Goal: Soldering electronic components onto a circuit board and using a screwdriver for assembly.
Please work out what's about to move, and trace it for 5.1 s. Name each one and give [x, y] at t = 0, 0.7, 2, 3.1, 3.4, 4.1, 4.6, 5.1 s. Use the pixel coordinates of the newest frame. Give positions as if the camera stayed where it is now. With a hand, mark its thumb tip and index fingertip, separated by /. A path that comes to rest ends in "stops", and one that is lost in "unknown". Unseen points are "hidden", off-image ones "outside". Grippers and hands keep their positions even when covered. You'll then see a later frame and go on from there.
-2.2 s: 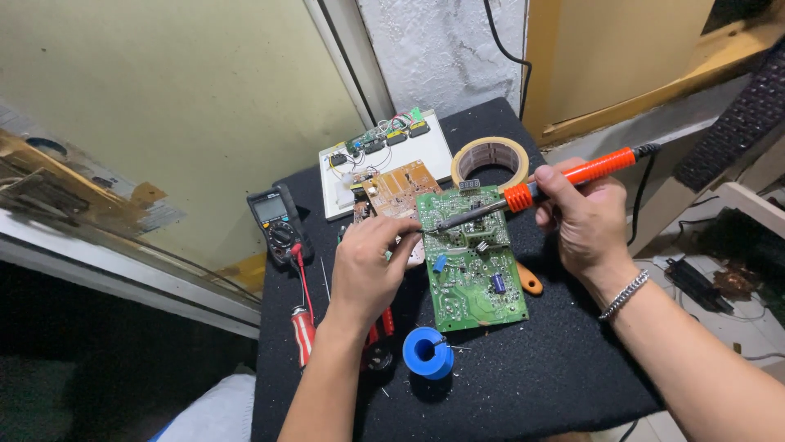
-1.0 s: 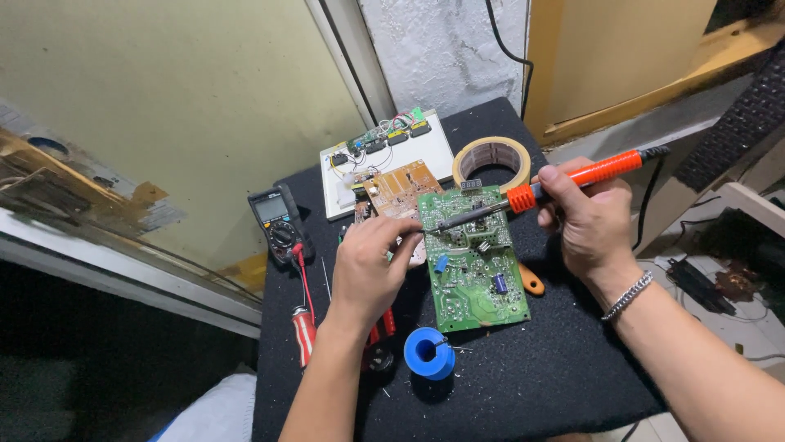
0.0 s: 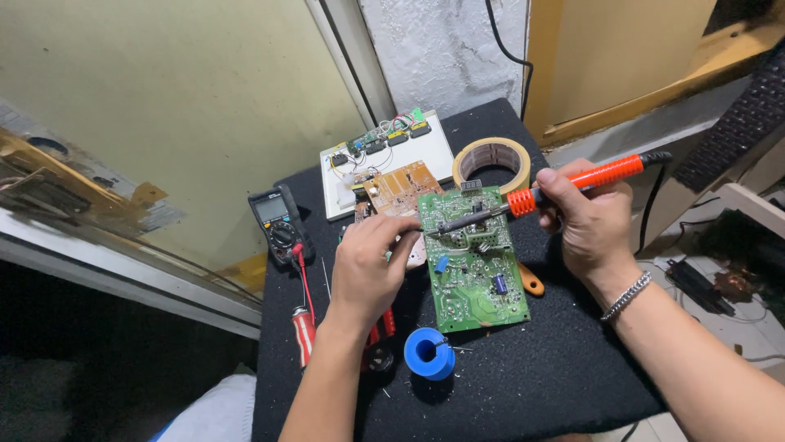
right hand: [538, 169]/[545, 187] [538, 172]/[542, 188] [541, 168]/[543, 184] [544, 168]/[545, 186] [541, 169]/[543, 188] [548, 165]/[549, 187] [553, 163]/[551, 183] [543, 168]/[544, 188]

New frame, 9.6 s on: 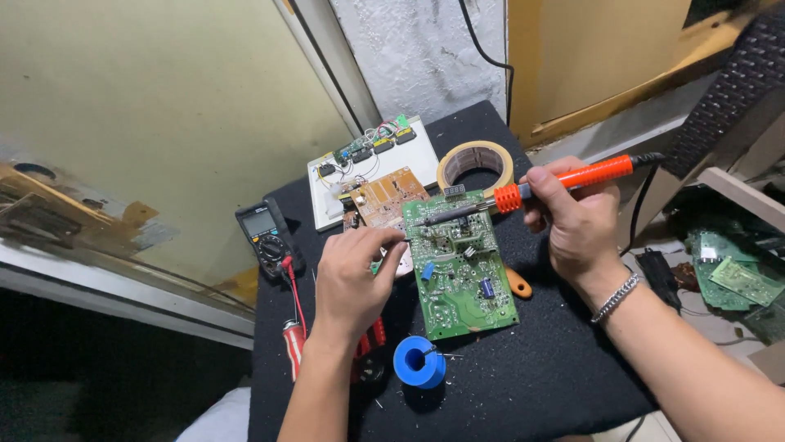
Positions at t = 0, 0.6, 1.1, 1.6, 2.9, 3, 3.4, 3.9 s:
orange-handled soldering iron: [531, 190] [524, 195] [524, 196] [524, 196] [531, 190] [538, 186] [542, 182] [549, 178]
right hand: [533, 168]/[530, 181] [524, 172]/[522, 185] [521, 174]/[521, 188] [522, 173]/[521, 187] [534, 165]/[531, 179] [544, 162]/[537, 174] [581, 154]/[547, 167] [585, 153]/[564, 165]

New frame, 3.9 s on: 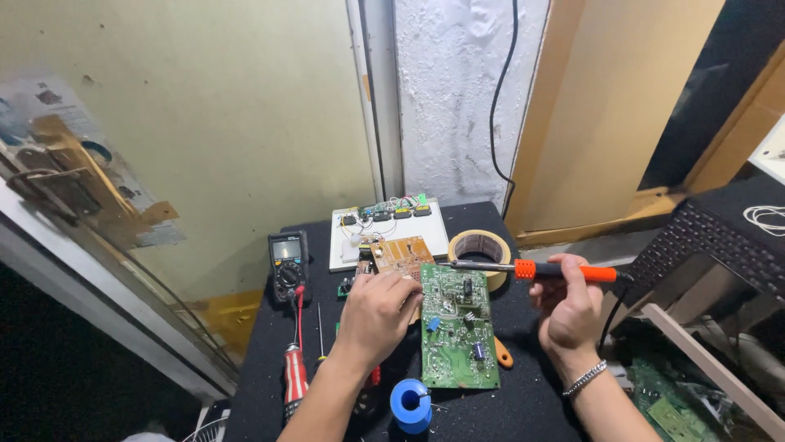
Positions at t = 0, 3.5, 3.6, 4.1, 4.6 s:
orange-handled soldering iron: [541, 270] [506, 340] [506, 339] [528, 333] hidden
left hand: [421, 297]/[419, 292] [311, 330]/[313, 308] [321, 326]/[320, 311] [396, 302]/[392, 281] [389, 277]/[392, 266]
right hand: [570, 258]/[553, 263] [528, 349]/[514, 350] [527, 348]/[517, 352] [560, 344]/[557, 337] [575, 332]/[569, 318]

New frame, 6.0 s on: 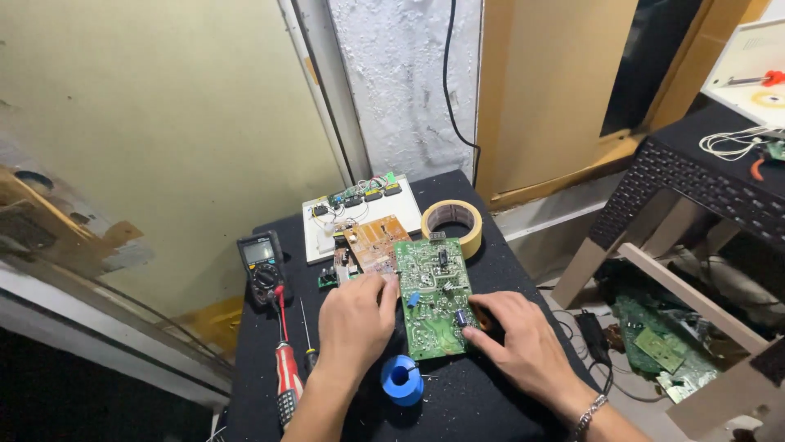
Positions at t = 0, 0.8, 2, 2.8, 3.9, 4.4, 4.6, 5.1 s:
large green circuit board: [435, 297] [432, 285] [428, 285] [424, 314] [421, 303] stops
left hand: [395, 284]/[382, 304] [417, 304]/[413, 295] [400, 288]/[387, 302] [387, 307]/[381, 298] [463, 332]/[431, 331] [455, 323]/[438, 329] [452, 311]/[433, 315] [442, 302]/[428, 308]
right hand: [467, 333]/[471, 300] [465, 317]/[465, 282] [465, 322]/[463, 306] [473, 315]/[474, 294] [523, 289]/[502, 303] [521, 293]/[502, 300] [527, 298]/[509, 302] [551, 297]/[537, 295]

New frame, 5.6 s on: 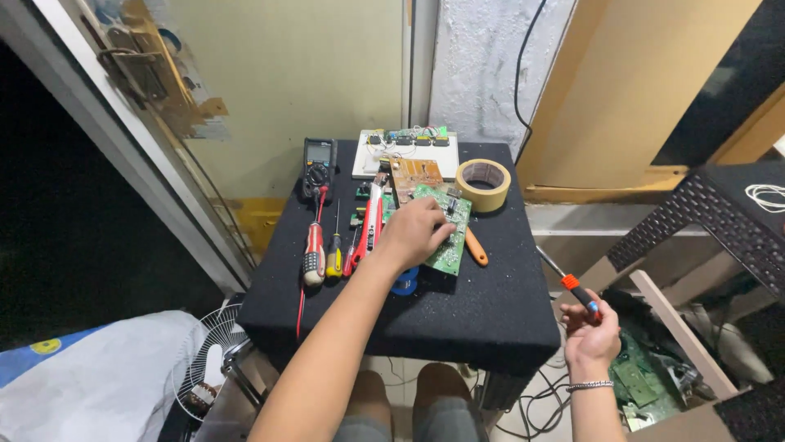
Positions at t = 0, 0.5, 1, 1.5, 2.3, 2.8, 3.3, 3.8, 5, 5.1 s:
orange-handled soldering iron: [577, 290] [633, 303] [536, 284] [524, 287] [516, 290] [515, 290] [514, 292] [517, 292] [512, 293] [509, 292]
right hand: [601, 304]/[587, 291] [645, 307]/[645, 302] [548, 283]/[542, 273] [533, 284]/[526, 274] [522, 288]/[518, 281] [519, 288]/[513, 280] [515, 291]/[511, 283] [519, 290]/[514, 281] [511, 293]/[506, 284] [510, 292]/[505, 283]

